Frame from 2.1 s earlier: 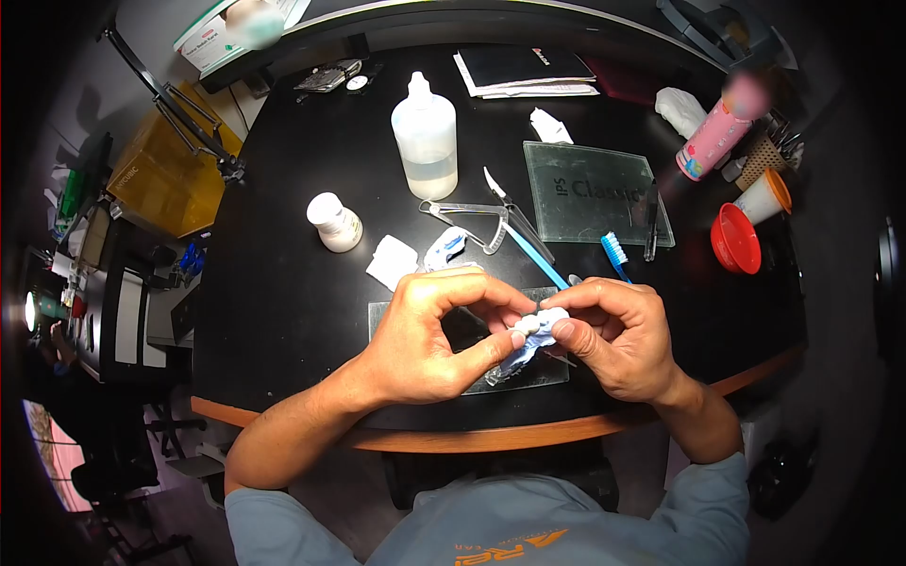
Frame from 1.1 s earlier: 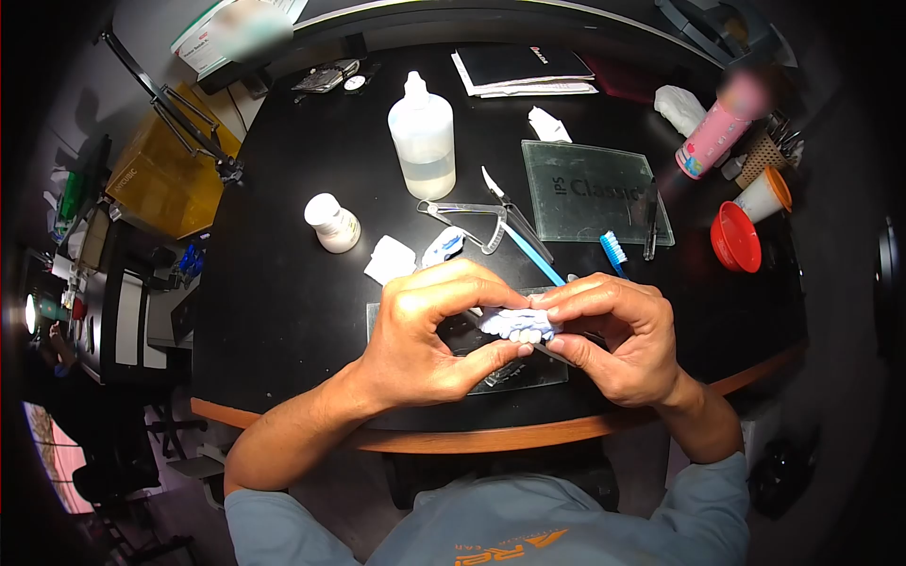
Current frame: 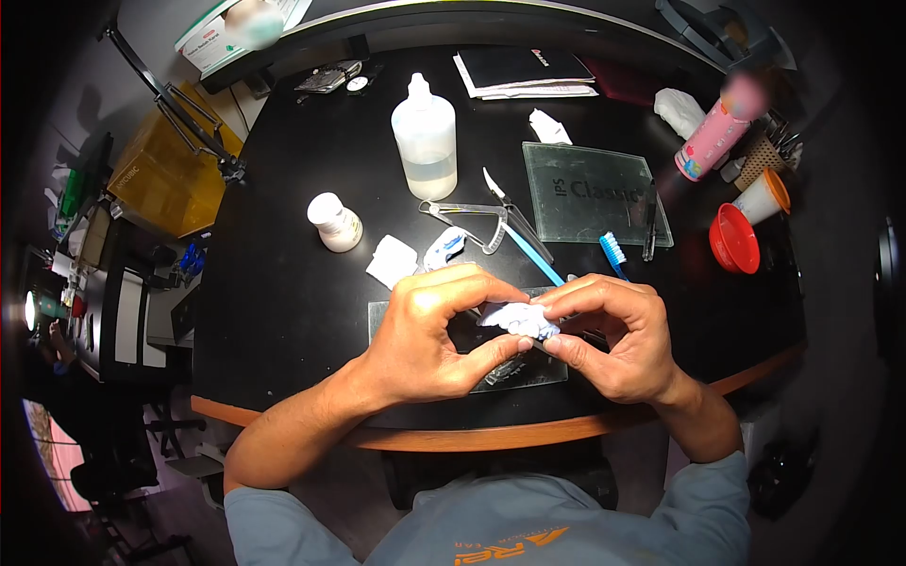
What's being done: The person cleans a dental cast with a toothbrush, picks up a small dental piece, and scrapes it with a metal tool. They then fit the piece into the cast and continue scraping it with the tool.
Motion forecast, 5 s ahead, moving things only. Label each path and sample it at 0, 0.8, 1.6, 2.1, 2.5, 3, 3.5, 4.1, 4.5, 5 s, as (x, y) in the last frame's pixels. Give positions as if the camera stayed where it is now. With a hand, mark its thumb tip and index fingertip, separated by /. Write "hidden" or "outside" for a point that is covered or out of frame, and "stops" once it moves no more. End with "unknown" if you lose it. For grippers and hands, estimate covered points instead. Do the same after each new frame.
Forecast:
small white dental bridge: (523, 320) (520, 303) (530, 311) (537, 316) (527, 307) (528, 323) (528, 339) (517, 329) hidden hidden
left hand: (521, 345)/(519, 302) (523, 343)/(526, 277) (520, 347)/(532, 279) (523, 347)/(533, 302) (519, 342)/(531, 267) (521, 346)/(522, 289) (522, 351)/(528, 306) (516, 343)/(522, 299) (511, 340)/(511, 299) (521, 342)/(510, 319)
right hand: (552, 338)/(546, 313) (562, 316)/(542, 309) (559, 316)/(542, 314) (551, 335)/(544, 314) (549, 336)/(544, 312) (546, 338)/(553, 312) (546, 344)/(552, 322) (538, 333)/(540, 313) (542, 331)/(537, 312) (556, 324)/(545, 307)

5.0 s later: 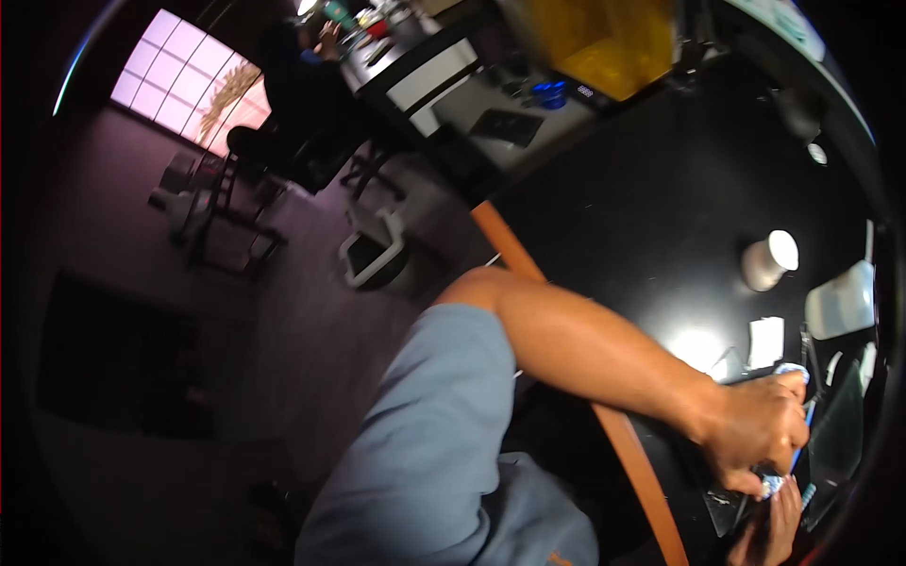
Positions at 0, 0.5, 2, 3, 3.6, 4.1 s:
pale blue partial dental cast: (770, 485) (762, 494) (803, 420) (800, 423) (789, 433) (791, 439)
flat metal scalpel: (794, 498) (794, 498) (794, 498) (794, 498) (794, 498) (788, 517)
left hand: (744, 492)/(760, 474) (741, 494)/(752, 477) (794, 436)/(808, 408) (789, 439)/(805, 412) (778, 447)/(798, 429) (780, 453)/(800, 434)
right hand: (759, 506)/(773, 492) (758, 511)/(768, 496) (793, 508)/(794, 508) (806, 507)/(803, 522) (767, 531)/(777, 528) (774, 529)/(778, 525)

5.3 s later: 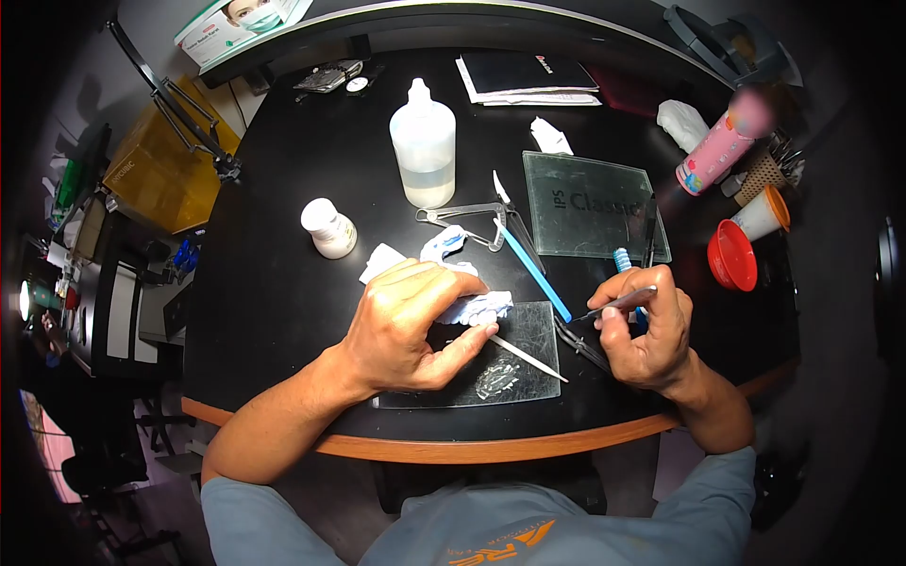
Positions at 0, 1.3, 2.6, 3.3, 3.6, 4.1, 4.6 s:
pale blue partial dental cast: (476, 307) (509, 337) (475, 279) (502, 325) (524, 365) (539, 360) (537, 334)
small white dental bridge: (483, 318) (514, 350) hidden (502, 336) (523, 374) (530, 364) (483, 318)
flat metal scalpel: (617, 304) (627, 366) (607, 400) (576, 385) (575, 398) (576, 401) (579, 383)
left hand: (487, 327)/(477, 296) (516, 365)/(494, 334) (483, 298)/(470, 261) (499, 349)/(500, 309) (518, 384)/(521, 345) (512, 369)/(526, 354) (474, 325)/(471, 309)
right hand: (607, 308)/(619, 296) (560, 346)/(573, 325) (561, 356)/(561, 332) (543, 369)/(566, 347) (543, 378)/(536, 329) (545, 376)/(554, 342) (545, 354)/(558, 315)

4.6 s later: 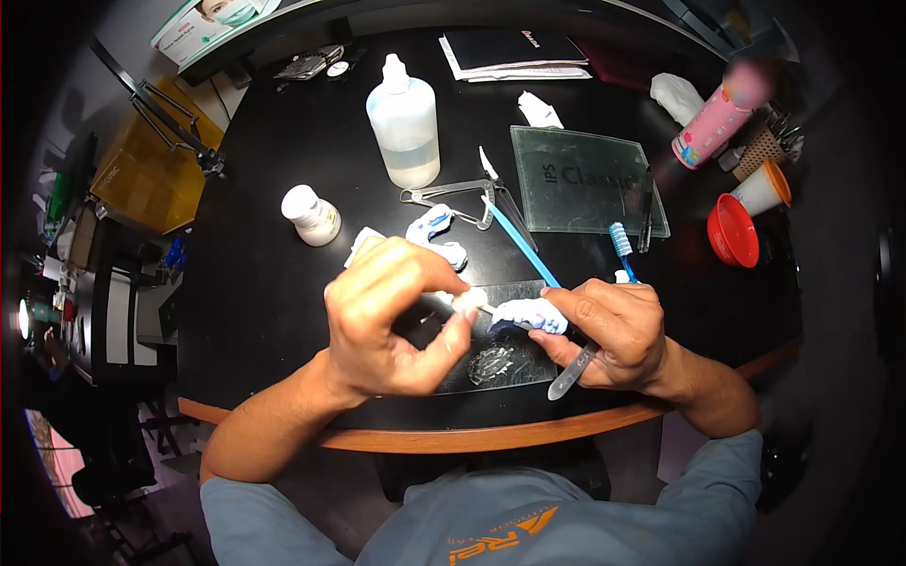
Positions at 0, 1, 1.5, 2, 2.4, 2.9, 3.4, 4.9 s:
pale blue partial dental cast: (529, 316) (518, 349) (516, 331) (507, 312) (504, 309) (507, 320) (508, 332) (508, 339)
flat metal scalpel: (575, 368) (574, 388) (631, 389) (625, 355) (607, 352) (595, 367) (605, 376) (606, 380)
left hand: (460, 308)/(456, 291) (479, 384)/(513, 330) (509, 369)/(518, 310) (505, 349)/(510, 293) (503, 346)/(506, 287) (509, 350)/(510, 300) (506, 365)/(516, 307) (509, 366)/(518, 313)
right hand: (539, 336)/(551, 294) (537, 360)/(529, 313) (598, 378)/(561, 292) (669, 425)/(594, 322) (549, 353)/(562, 325) (556, 343)/(560, 342) (554, 353)/(569, 356) (553, 356)/(574, 361)

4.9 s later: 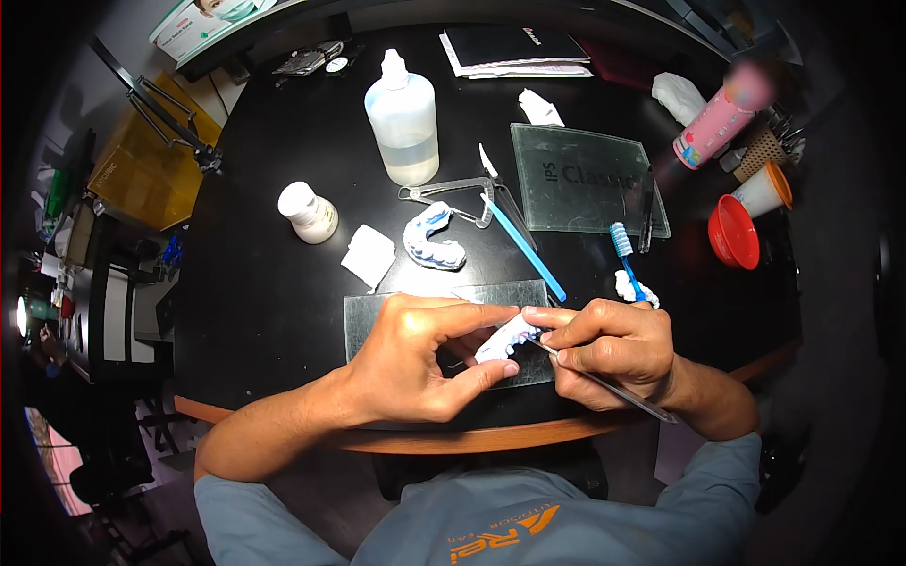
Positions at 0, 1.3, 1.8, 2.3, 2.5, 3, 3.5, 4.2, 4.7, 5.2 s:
left hand: (507, 367)/(517, 314) (515, 370)/(528, 304) (519, 372)/(534, 302) (521, 375)/(537, 305) (523, 373)/(536, 303) (523, 374)/(536, 303) (524, 379)/(536, 306) (513, 381)/(521, 315) stops
right hand: (552, 357)/(574, 362) (561, 356)/(571, 355) (567, 358)/(582, 359) (571, 362)/(587, 362) (571, 359)/(587, 361) (571, 359)/(583, 360) (567, 357)/(579, 359) (552, 367)/(576, 368) (558, 364)/(581, 366) (559, 361)/(584, 366)

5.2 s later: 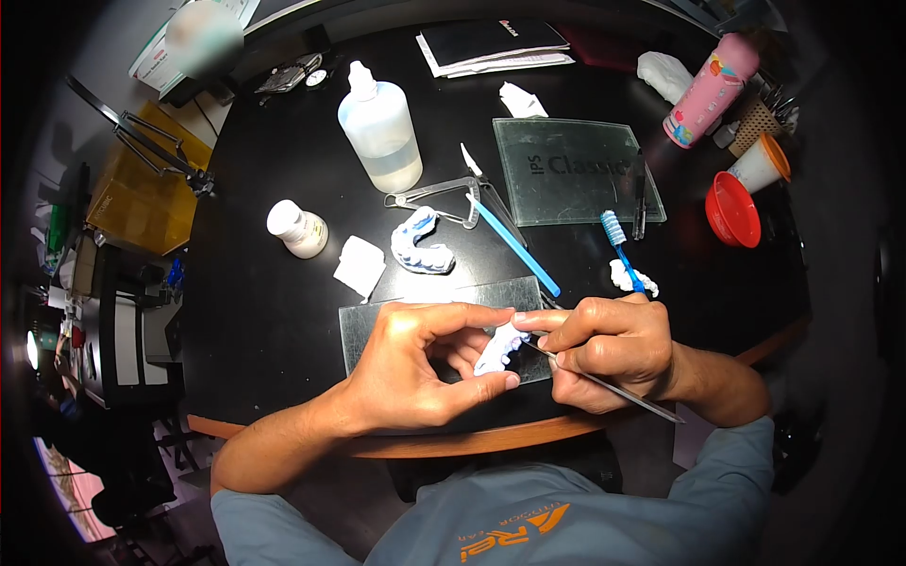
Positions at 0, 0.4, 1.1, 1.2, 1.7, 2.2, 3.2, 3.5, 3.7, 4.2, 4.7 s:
pale blue partial dental cast: (500, 350) (504, 340) (503, 318) (502, 318) (501, 321) (504, 326) stops
left hand: (507, 386)/(512, 317) (524, 383)/(515, 304) (512, 355)/(490, 275) (509, 355)/(488, 279) (510, 356)/(485, 290) (510, 363)/(490, 299) (512, 366)/(496, 293) (511, 366)/(496, 295) (509, 366)/(499, 301) (507, 366)/(504, 296) (505, 367)/(505, 295)
right hand: (551, 359)/(577, 364) (561, 358)/(570, 362) (551, 348)/(559, 348) (554, 344)/(560, 344) (549, 347)/(552, 349) (551, 357)/(551, 355) (552, 356)/(554, 356) stops

